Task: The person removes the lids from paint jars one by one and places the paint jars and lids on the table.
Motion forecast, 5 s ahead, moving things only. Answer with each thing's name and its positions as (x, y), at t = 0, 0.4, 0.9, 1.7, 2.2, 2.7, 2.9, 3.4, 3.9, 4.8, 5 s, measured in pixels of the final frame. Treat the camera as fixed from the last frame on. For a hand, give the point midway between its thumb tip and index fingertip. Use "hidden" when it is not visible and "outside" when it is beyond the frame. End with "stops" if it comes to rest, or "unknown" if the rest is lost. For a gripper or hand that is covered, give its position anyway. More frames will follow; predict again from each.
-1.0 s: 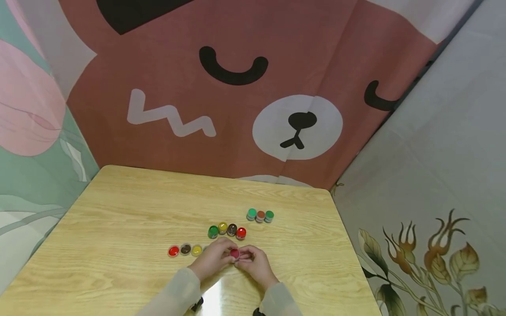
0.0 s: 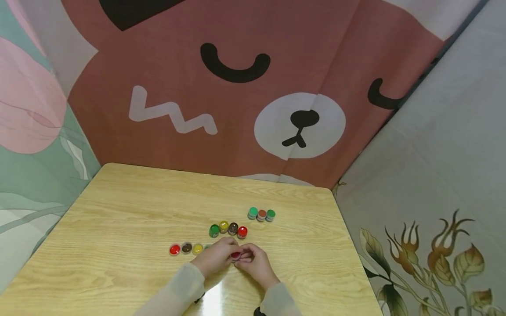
dark red paint jar: (236, 258) (236, 257) (235, 257) (234, 257) (234, 256) (238, 252) (243, 248) (256, 239) (264, 235) stops
dark red jar lid: (236, 255) (236, 254) (235, 254) (234, 254) (227, 246) (210, 250) (204, 259) (203, 270) stops
left hand: (241, 255) (239, 256) (239, 257) (238, 256) (232, 249) (212, 253) (208, 262) (207, 274) (206, 270) stops
right hand: (239, 258) (238, 256) (237, 257) (237, 257) (237, 258) (242, 255) (247, 251) (259, 242) (268, 237) stops

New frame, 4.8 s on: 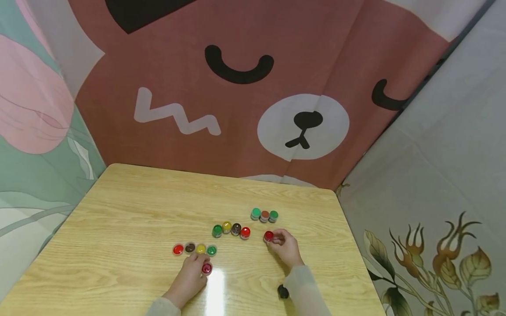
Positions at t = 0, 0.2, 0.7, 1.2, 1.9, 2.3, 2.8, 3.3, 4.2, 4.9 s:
left hand: (207, 271) (207, 270) (206, 268) (207, 266) (212, 260) (229, 233) (247, 215) (253, 215) stops
right hand: (272, 239) (272, 239) (272, 239) (272, 239) (272, 239) (280, 224) (268, 215) (261, 213) (258, 215) (255, 212)

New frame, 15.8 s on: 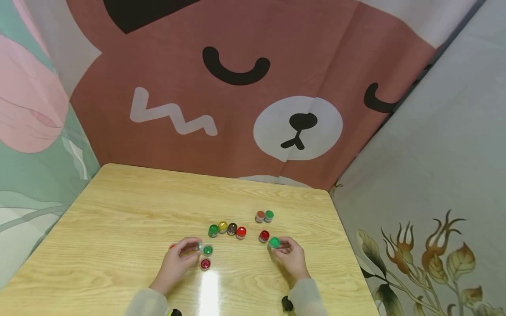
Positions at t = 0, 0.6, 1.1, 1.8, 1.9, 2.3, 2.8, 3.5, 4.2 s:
mint green jar lid: (200, 248) (191, 259) (192, 263) stops
left hand: (203, 248) (196, 262) (194, 266) (195, 265) (195, 265) (195, 265) (195, 265) (195, 266) (197, 248)
right hand: (276, 246) (279, 241) (278, 241) (278, 241) (278, 240) (278, 240) (277, 240) (276, 240) (283, 237)

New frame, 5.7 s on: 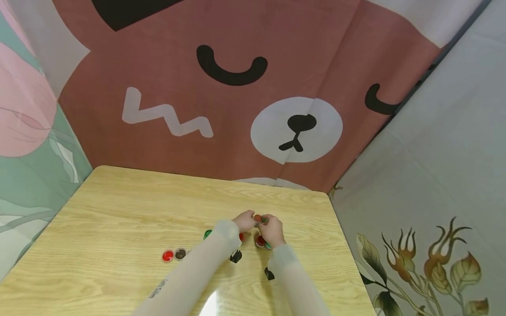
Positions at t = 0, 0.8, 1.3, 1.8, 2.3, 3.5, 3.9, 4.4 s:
reddish-brown paint jar with lid: (257, 219) (253, 221) (250, 224) (251, 219) (251, 223) (232, 261) stops
left hand: (257, 217) (252, 223) (249, 222) (253, 218) (253, 221) (235, 257) stops
right hand: (262, 221) (258, 221) (256, 223) (255, 220) (256, 223) (238, 261) stops

